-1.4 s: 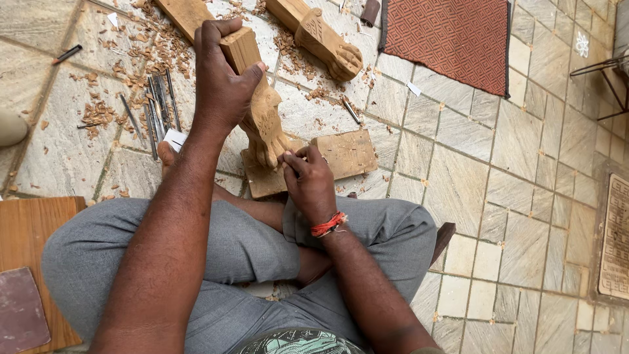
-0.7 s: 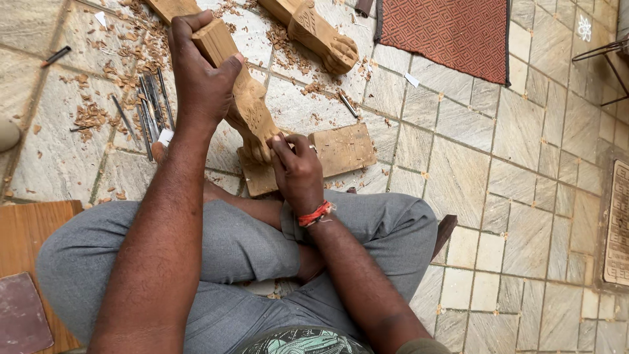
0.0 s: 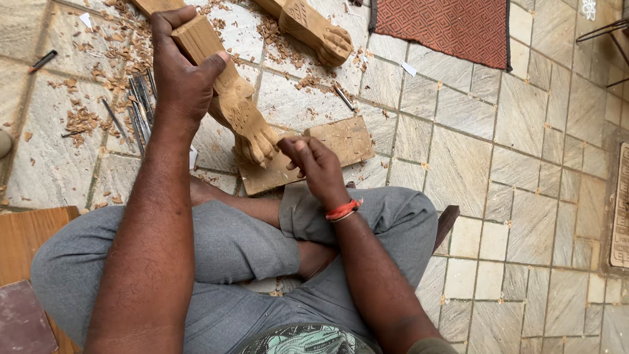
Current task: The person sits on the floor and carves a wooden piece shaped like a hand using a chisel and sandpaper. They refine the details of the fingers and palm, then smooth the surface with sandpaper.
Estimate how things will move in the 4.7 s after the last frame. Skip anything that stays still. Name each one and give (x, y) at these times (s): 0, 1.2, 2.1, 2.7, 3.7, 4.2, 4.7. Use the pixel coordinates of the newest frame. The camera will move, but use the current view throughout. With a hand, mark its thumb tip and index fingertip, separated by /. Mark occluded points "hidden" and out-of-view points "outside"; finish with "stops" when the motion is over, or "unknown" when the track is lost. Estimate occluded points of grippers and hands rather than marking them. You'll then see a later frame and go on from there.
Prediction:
carved wooden paw leg: (231, 96) (224, 96) (222, 94) (226, 92) (243, 99) stops
small folded dark sandpaper: (282, 145) (274, 146) (272, 146) (272, 148) (269, 139) (274, 140) (274, 145)
left hand: (225, 58)/(190, 18) (211, 60)/(173, 15) (206, 62)/(167, 20) (210, 58)/(172, 14) (231, 48)/(197, 20) (230, 45)/(195, 15) (234, 48)/(202, 18)
right hand: (297, 146)/(287, 141) (279, 156)/(279, 138) (278, 160)/(277, 142) (276, 160)/(275, 145) (276, 146)/(276, 136) (279, 148)/(278, 137) (279, 152)/(280, 142)

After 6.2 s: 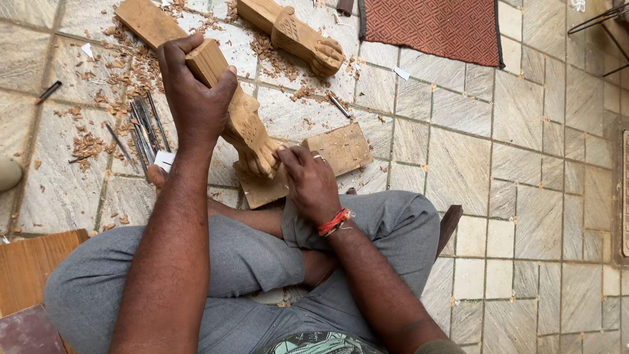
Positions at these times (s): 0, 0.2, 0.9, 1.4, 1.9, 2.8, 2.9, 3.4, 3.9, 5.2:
carved wooden paw leg: (239, 114) (240, 113) (238, 118) (240, 119) (235, 115) (230, 116) (234, 124) (246, 154) (260, 182) (256, 184)
small folded dark sandpaper: (279, 153) (285, 141) (272, 153) (281, 158) (286, 163) (302, 156) (307, 143) (290, 158) (292, 171) (290, 191)
left hand: (229, 66)/(196, 42) (231, 69)/(200, 45) (232, 74)/(201, 47) (235, 73)/(204, 47) (227, 71)/(191, 41) (211, 72)/(172, 42) (204, 73)/(170, 50) (198, 113)/(177, 108) (212, 160)/(201, 161) (193, 165)/(192, 160)
right hand: (287, 170)/(279, 152) (292, 154)/(286, 137) (278, 166)/(272, 151) (285, 170)/(279, 156) (288, 174)/(284, 160) (302, 163)/(298, 150) (304, 152)/(301, 137) (285, 161)/(279, 145) (281, 167)/(275, 157) (281, 190)/(273, 181)

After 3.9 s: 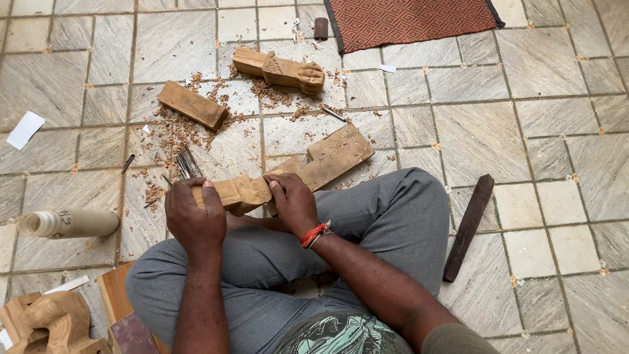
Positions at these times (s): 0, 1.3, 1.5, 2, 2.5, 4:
carved wooden paw leg: (239, 191) (237, 194) (240, 192) (252, 190) (258, 194) (274, 176)
small folded dark sandpaper: (268, 179) (272, 196) (261, 186) (333, 147) hidden (339, 170)
maroon sandpaper sheet: (133, 335) (133, 335) (133, 335) (133, 335) (133, 335) (270, 194)
left hand: (208, 184)/(201, 186) (198, 190)/(197, 187) (199, 190)/(196, 186) (248, 224)/(223, 195) (256, 199)/(244, 186) (243, 205)/(247, 196)
right hand: (272, 182)/(268, 176) (277, 200)/(269, 195) (266, 191)/(259, 183) (336, 145)/(336, 140) (337, 142)/(332, 127) (265, 211)/(262, 200)

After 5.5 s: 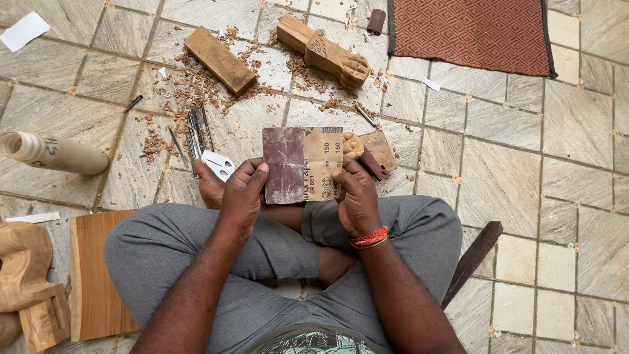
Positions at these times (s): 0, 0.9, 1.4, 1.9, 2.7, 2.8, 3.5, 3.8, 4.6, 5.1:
maroon sandpaper sheet: (302, 164) (312, 188) (313, 195) (307, 184) (301, 168) (296, 170) (295, 181) (305, 192) (303, 205) (307, 192)
left hand: (264, 165)/(272, 160) (289, 188)/(304, 177) (284, 185)/(285, 182) (293, 183)/(299, 179) (267, 168)/(261, 157) (274, 171)/(249, 148) (279, 177)/(286, 164) (288, 185)/(292, 168) (299, 191)/(299, 181) (284, 175)/(285, 173)
right hand: (336, 172)/(332, 152) (314, 187)/(312, 168) (315, 190)/(319, 187) (311, 181)/(317, 159) (324, 174)/(318, 161) (319, 176)/(312, 164) (324, 179)/(349, 145) (316, 184)/(316, 177) (310, 183)/(309, 186) (336, 170)/(336, 171)

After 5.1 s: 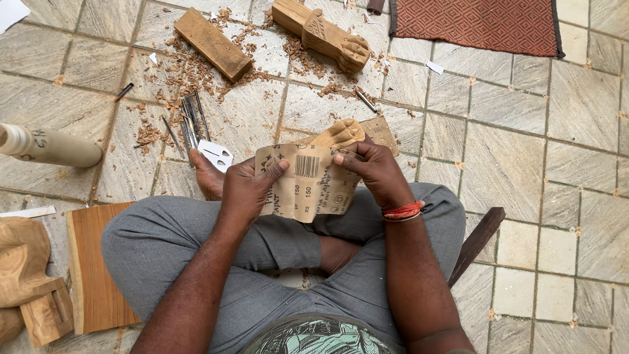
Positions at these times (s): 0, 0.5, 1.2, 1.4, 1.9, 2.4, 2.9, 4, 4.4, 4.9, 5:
maroon sandpaper sheet: (306, 181) (316, 188) (313, 150) (318, 153) (325, 181) (303, 148) (301, 169) (308, 160) (309, 151) (324, 145) (330, 155)
left hand: (281, 164)/(283, 162) (280, 161)/(282, 159) (276, 172)/(279, 174) (267, 180)/(287, 169) (307, 171)/(306, 148) (292, 160)/(293, 152) (278, 155)/(273, 143) (305, 174)/(305, 151) (286, 159)/(292, 152) (308, 170)/(310, 157) (314, 178)/(313, 153)
right hand: (335, 159)/(336, 159) (342, 162)/(340, 163) (349, 167)/(357, 163) (350, 163)/(358, 161) (333, 168)/(331, 148) (321, 164)/(324, 143) (319, 173)/(313, 151) (301, 191)/(311, 146) (322, 171)/(325, 139) (326, 162)/(334, 137) (332, 159)/(331, 146)

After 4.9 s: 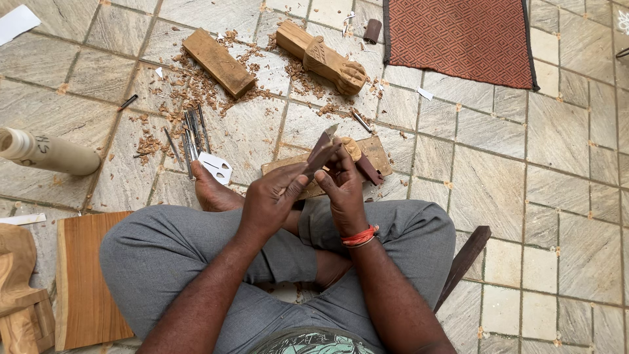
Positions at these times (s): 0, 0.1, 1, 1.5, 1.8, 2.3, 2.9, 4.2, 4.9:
maroon sandpaper sheet: (319, 157) (325, 166) (306, 209) (310, 207) (294, 212) (280, 194) (301, 204) (311, 202) (303, 196)
torn worn sandpaper strip: hidden hidden hidden hidden hidden (348, 187) (379, 162) stops
left hand: (304, 180)/(306, 168) (311, 187)/(310, 165) (306, 183)/(297, 181) (311, 176)/(304, 174) (295, 175)/(284, 179) (278, 153)/(266, 164) (307, 165)/(293, 172) (309, 169)/(305, 165) (300, 162)/(296, 156)
right hand: (321, 174)/(329, 150) (326, 170)/(325, 159) (319, 183)/(317, 177) (325, 172)/(324, 161) (334, 176)/(331, 177) (361, 159)/(356, 159) (320, 170)/(321, 163) (327, 167)/(325, 166) (355, 156)/(349, 154)

